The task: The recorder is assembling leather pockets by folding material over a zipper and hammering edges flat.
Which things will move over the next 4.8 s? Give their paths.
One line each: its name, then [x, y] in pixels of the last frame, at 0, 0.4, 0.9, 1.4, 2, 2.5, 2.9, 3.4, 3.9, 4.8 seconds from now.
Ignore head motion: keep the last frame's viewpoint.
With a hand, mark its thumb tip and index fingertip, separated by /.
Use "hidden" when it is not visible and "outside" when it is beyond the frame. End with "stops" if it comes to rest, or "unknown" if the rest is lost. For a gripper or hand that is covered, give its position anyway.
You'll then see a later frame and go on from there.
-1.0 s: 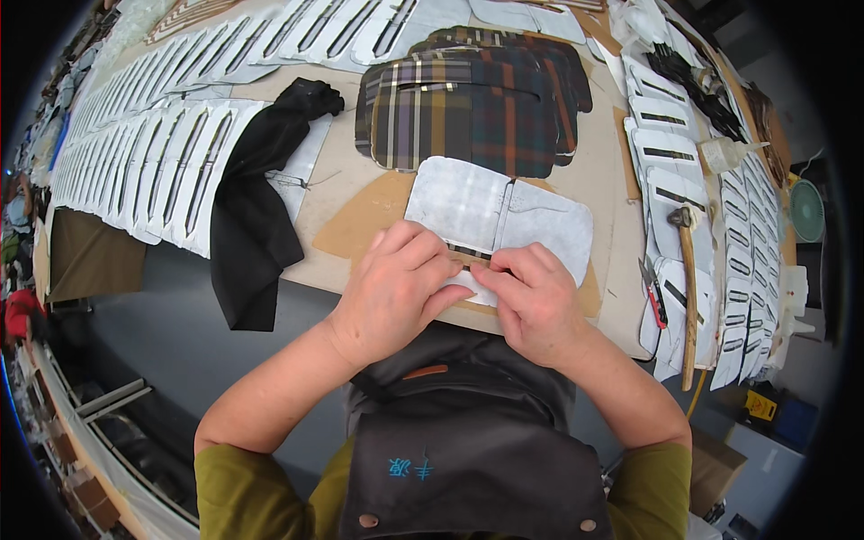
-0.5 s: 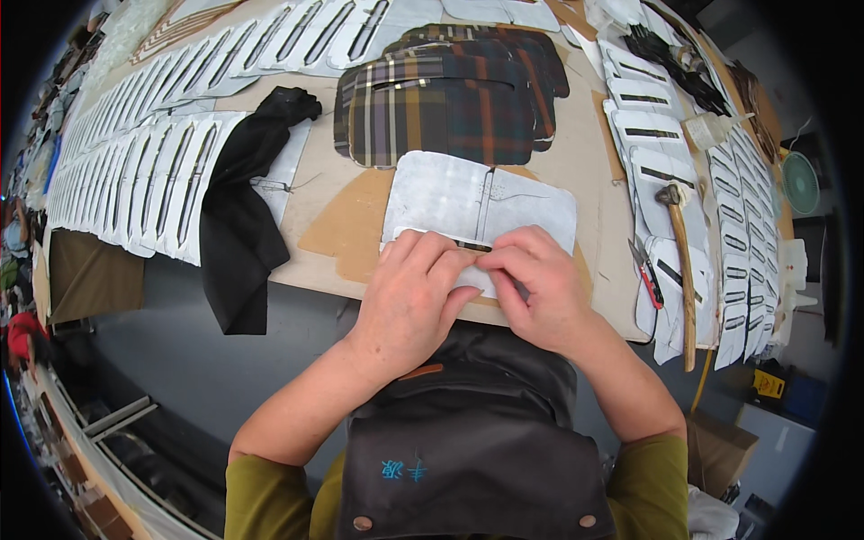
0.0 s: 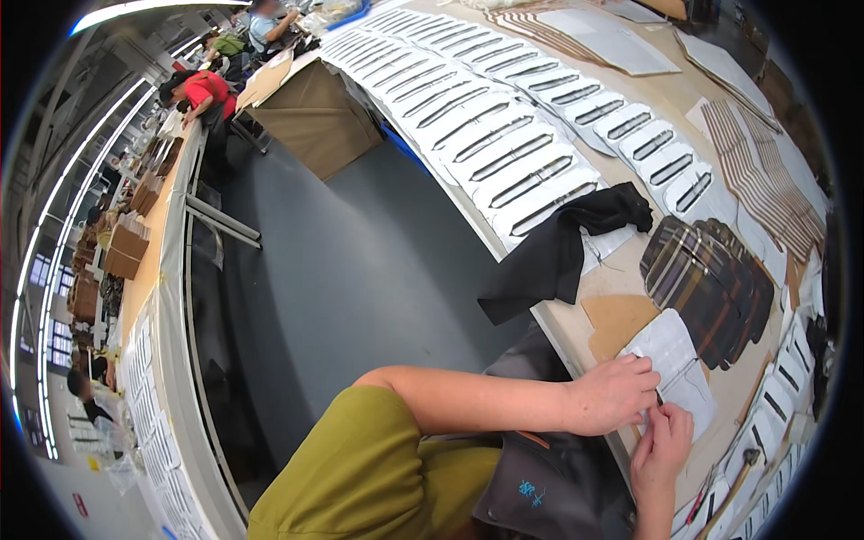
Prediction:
wooden-handled hammer: [730, 493] [730, 493] [730, 493] [730, 493] [730, 493] [730, 493] [730, 493] [738, 493] [692, 451] [689, 433]
left hand: [635, 425]/[647, 407] [634, 417]/[649, 403] [620, 415]/[643, 407] [619, 411]/[641, 400] [618, 410]/[639, 400] [622, 410]/[640, 400] [619, 407]/[637, 398] [611, 382]/[627, 373] [617, 376]/[630, 367] [608, 373]/[621, 364]
right hand: [653, 428]/[653, 410] [654, 427]/[658, 410] [655, 445]/[659, 422] [657, 452]/[672, 429] [652, 458]/[669, 433] [653, 458]/[665, 431] [705, 486]/[724, 473] [727, 509]/[731, 510] [672, 478]/[668, 481] [667, 456]/[670, 466]

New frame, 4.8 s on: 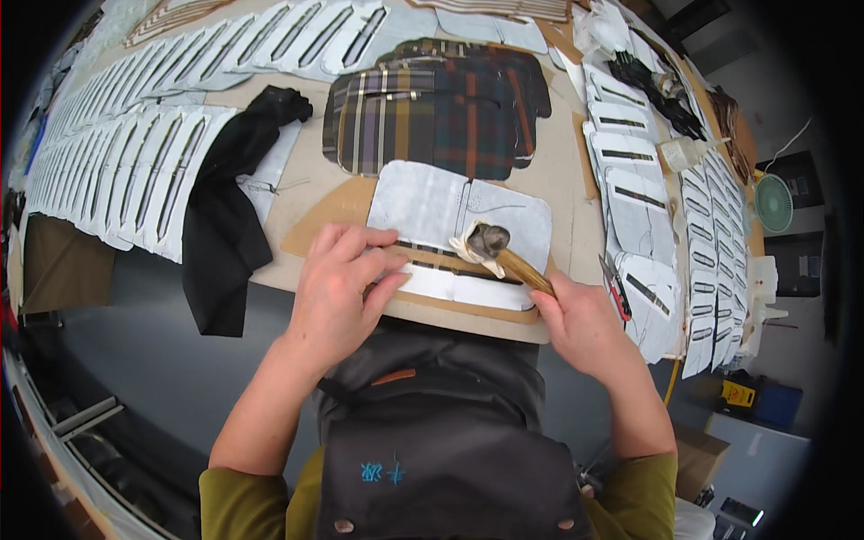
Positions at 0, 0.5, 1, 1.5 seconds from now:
wooden-handled hammer: [532, 277] [598, 243] stops
left hand: [392, 279]/[397, 262] [414, 270]/[420, 256] [442, 264]/[441, 260] [441, 268]/[442, 262]
right hand: [537, 297]/[552, 298] [531, 270]/[532, 257] [478, 257]/[481, 256] [476, 265]/[484, 261]

